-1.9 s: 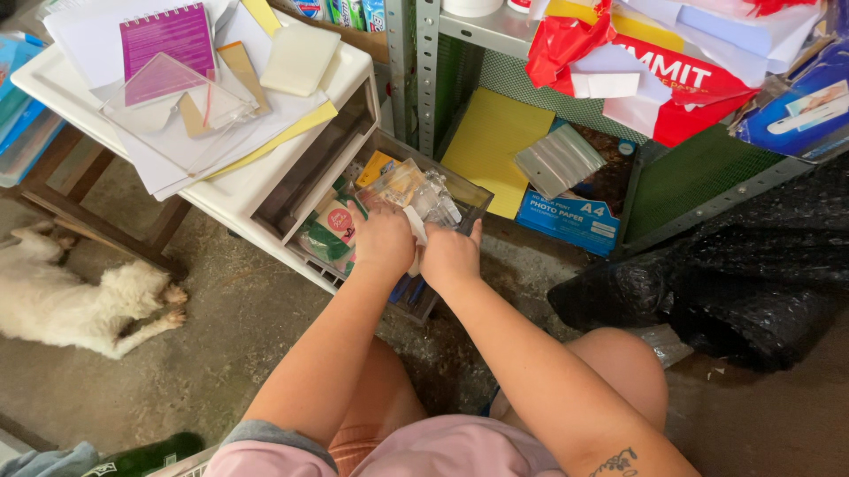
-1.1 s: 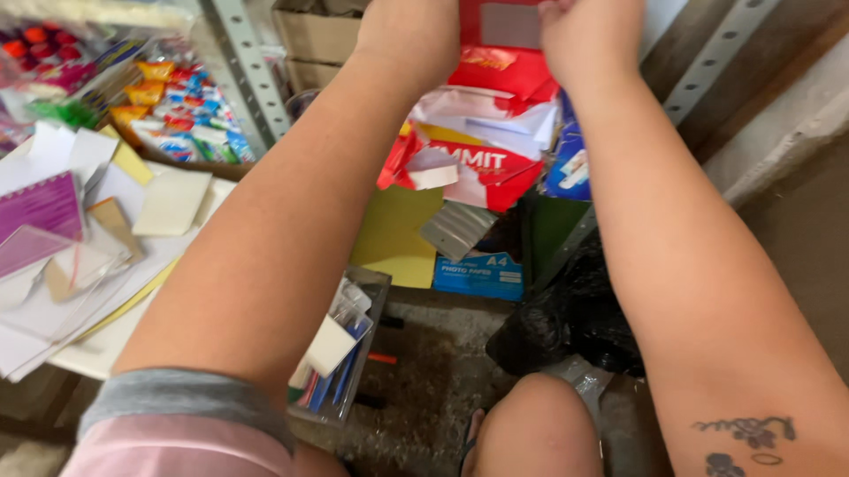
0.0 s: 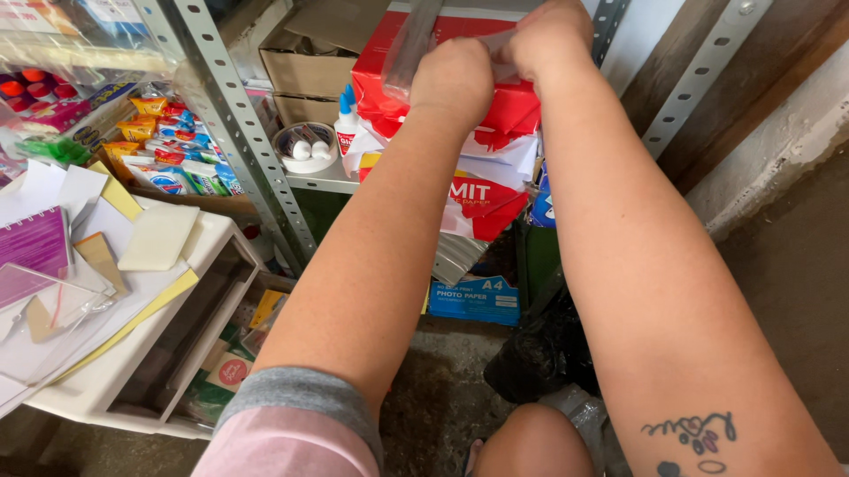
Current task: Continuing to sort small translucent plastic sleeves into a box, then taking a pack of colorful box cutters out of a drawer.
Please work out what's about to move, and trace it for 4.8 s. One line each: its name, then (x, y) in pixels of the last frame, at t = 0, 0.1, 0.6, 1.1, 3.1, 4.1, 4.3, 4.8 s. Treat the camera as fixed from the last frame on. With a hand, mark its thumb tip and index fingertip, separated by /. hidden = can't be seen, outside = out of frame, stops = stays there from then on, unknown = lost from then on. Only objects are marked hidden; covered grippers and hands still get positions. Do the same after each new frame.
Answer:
translucent plastic sleeve: (499, 50) (496, 46) (503, 34) (316, 250) hidden hidden hidden hidden
translucent plastic sleeve: hidden hidden hidden hidden (488, 67) (488, 57) (506, 64) (354, 261)
left hand: (474, 68)/(479, 65) (474, 73)/(478, 65) (469, 43)/(467, 13) (277, 246)/(272, 222) (438, 74)/(455, 63) (468, 92)/(478, 87) (471, 91)/(484, 80) (315, 243)/(311, 210)
right hand: (490, 59)/(516, 47) (490, 66)/(522, 35) (519, 39)/(537, 18) (344, 257)/(340, 230) (522, 45)/(528, 32) (501, 57)/(516, 45) (518, 64)/(527, 48) (383, 276)/(384, 257)

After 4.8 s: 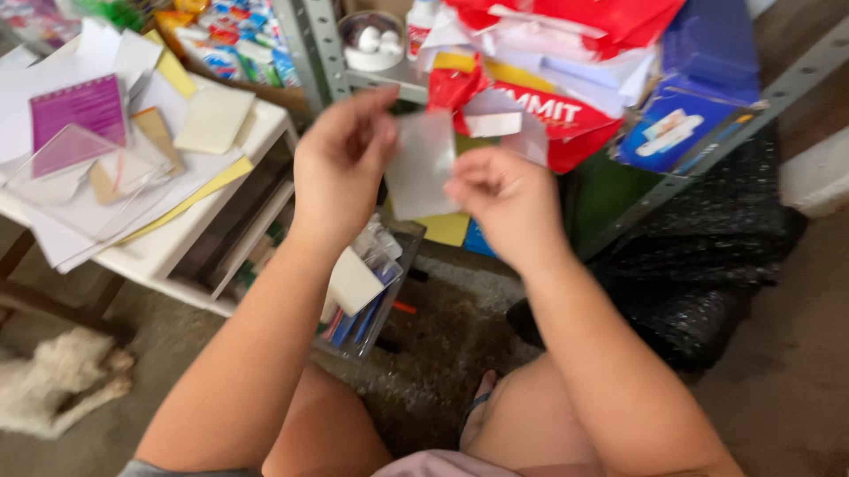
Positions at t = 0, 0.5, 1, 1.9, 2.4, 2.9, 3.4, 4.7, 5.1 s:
stack of translucent plastic sleeves: (215, 119) (215, 119) (215, 119) (215, 119) (215, 119) (215, 119) (214, 102) (317, 248) (295, 252)
translucent plastic sleeve: (422, 164) (352, 266) (355, 274) (352, 278) (352, 278) (352, 278) (352, 278) hidden hidden
translucent plastic sleeve: hidden hidden hidden hidden hidden hidden hidden (346, 238) (365, 245)
left hand: (389, 133)/(392, 91) (322, 257)/(329, 243) (326, 260)/(323, 253) (524, 386)/(524, 383) (520, 375)/(522, 378) (328, 162)/(324, 151) (246, 118)/(195, 91) (322, 240)/(320, 231) (294, 257)/(296, 247)
right hand: (450, 186)/(455, 165) (373, 273)/(368, 256) (364, 282)/(364, 267) (466, 292)/(470, 286) (472, 313)/(468, 309) (463, 312)/(463, 310) (464, 283)/(463, 282) (348, 241)/(357, 224) (381, 243)/(382, 227)

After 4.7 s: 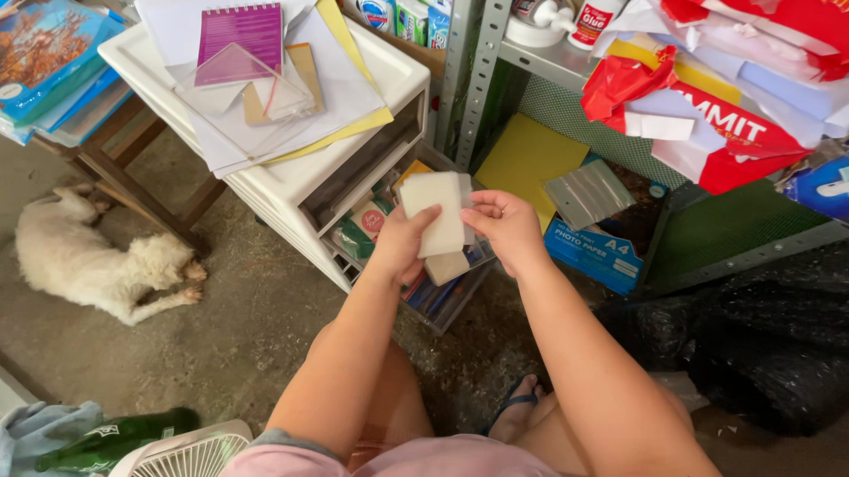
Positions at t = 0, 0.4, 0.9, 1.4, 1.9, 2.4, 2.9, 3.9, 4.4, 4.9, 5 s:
stack of translucent plastic sleeves: (431, 212) (406, 211) (391, 214) (413, 217) (399, 212) (393, 215) (414, 215) (406, 215) (392, 218) (400, 218) (403, 218)
translucent plastic sleeve: (460, 208) (469, 220) (440, 246) hidden hidden hidden hidden hidden hidden hidden hidden
translucent plastic sleeve: hidden hidden hidden (440, 210) (449, 230) (440, 247) hidden hidden hidden hidden hidden
translucent plastic sleeve: hidden hidden hidden hidden hidden hidden hidden hidden (452, 227) (442, 243) hidden
left hand: (441, 205)/(433, 196) (407, 215)/(404, 207) (394, 215)/(388, 205) (427, 217)/(414, 206) (400, 213)/(391, 210) (394, 215)/(388, 207) (433, 210)/(418, 201) (413, 214)/(398, 211) stops
right hand: (463, 212)/(473, 197) (485, 222)/(490, 206) (458, 248)/(455, 238) (443, 213)/(455, 205) (464, 232)/(466, 219) (455, 251)/(457, 244) (447, 214)/(460, 197) (450, 213)/(456, 209) (466, 232)/(473, 211) (448, 252)/(453, 238) (449, 230)/(452, 222)

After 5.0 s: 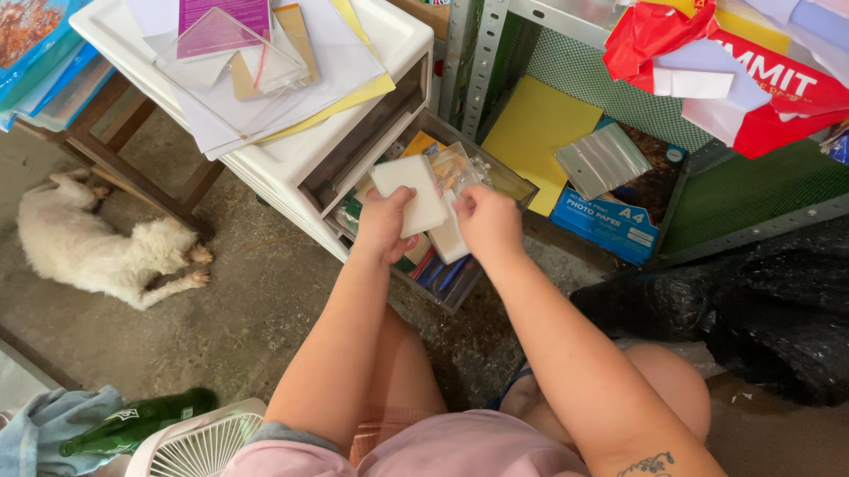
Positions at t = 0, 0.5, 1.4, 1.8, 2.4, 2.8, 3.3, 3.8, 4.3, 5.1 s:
stack of translucent plastic sleeves: (409, 195) (418, 193) (408, 192) (413, 192) (398, 194) (407, 190) (398, 188) (407, 186) (412, 188) (389, 194)
translucent plastic sleeve: hidden hidden hidden (459, 181) (446, 221) hidden hidden hidden hidden hidden
translucent plastic sleeve: hidden hidden hidden hidden hidden hidden (475, 186) (450, 218) hidden hidden
translucent plastic sleeve: hidden hidden hidden hidden hidden hidden hidden hidden (433, 181) (453, 212)
left hand: (414, 188)/(397, 190) (429, 187)/(418, 180) (415, 190)/(400, 187) (428, 184)/(408, 183) (410, 188)/(399, 177) (419, 188)/(403, 180) (417, 173)/(407, 169) (419, 178)/(406, 172) (427, 183)/(407, 180) (400, 184)/(394, 177)
right hand: (457, 206)/(460, 197) (466, 188)/(476, 172) (457, 194)/(463, 190) (472, 181)/(479, 164) (456, 223)/(459, 205) (454, 183)/(457, 181) (488, 186)/(494, 165) (458, 228)/(461, 206) (449, 180)/(451, 176) (466, 213)/(467, 192)

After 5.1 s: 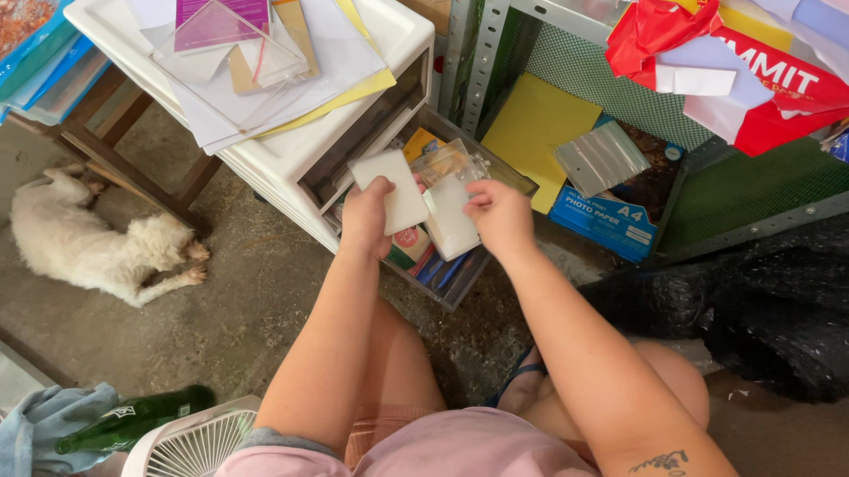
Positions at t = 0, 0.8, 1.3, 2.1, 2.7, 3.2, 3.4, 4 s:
stack of translucent plastic sleeves: (389, 191) (405, 191) (408, 194) (389, 192) (410, 189) (389, 199) (394, 197) (397, 194)
translucent plastic sleeve: hidden hidden (453, 177) (445, 219) hidden hidden hidden hidden
translucent plastic sleeve: hidden hidden hidden hidden (443, 173) (462, 191) (447, 218) (446, 220)
left hand: (400, 180)/(394, 174) (412, 183)/(399, 183) (422, 186)/(402, 185) (398, 190)/(388, 184) (431, 187)/(412, 185) (398, 184)/(390, 186) (407, 182)/(396, 181) (410, 186)/(394, 186)
right hand: (466, 211)/(467, 190) (454, 188)/(455, 181) (471, 182)/(477, 161) (460, 225)/(460, 210) (454, 176)/(461, 159) (481, 198)/(482, 178) (460, 218)/(460, 201) (453, 228)/(462, 212)

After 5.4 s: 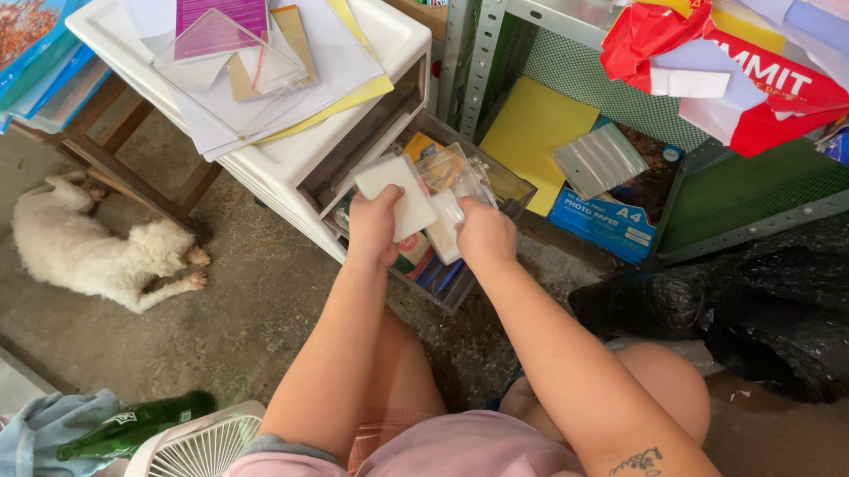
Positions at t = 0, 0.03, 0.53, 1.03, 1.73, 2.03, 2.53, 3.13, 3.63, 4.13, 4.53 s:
translucent plastic sleeve: hidden hidden (435, 185) (458, 194) (446, 221) hidden hidden hidden hidden hidden hidden
translucent plastic sleeve: hidden hidden hidden hidden hidden (429, 183) (465, 174) (447, 228) hidden hidden hidden
translucent plastic sleeve: hidden hidden hidden hidden hidden hidden hidden (421, 182) (425, 180) (469, 176) (447, 214)
left hand: (405, 188)/(392, 188) (405, 188)/(392, 189) (432, 178)/(412, 183) (406, 184)/(394, 180) (413, 188)/(399, 182) (424, 185)/(407, 182) (408, 186)/(394, 186) (408, 186)/(391, 183) (414, 187)/(397, 186) (413, 182)/(399, 183) (408, 186)/(394, 187)
right hand: (460, 227)/(461, 208) (460, 227)/(461, 209) (456, 179)/(460, 174) (479, 196)/(481, 177) (459, 229)/(461, 207) (453, 178)/(458, 176) (483, 177)/(489, 160) (460, 221)/(459, 205) (463, 201)/(463, 190) (485, 179)/(493, 161) (457, 219)/(460, 202)

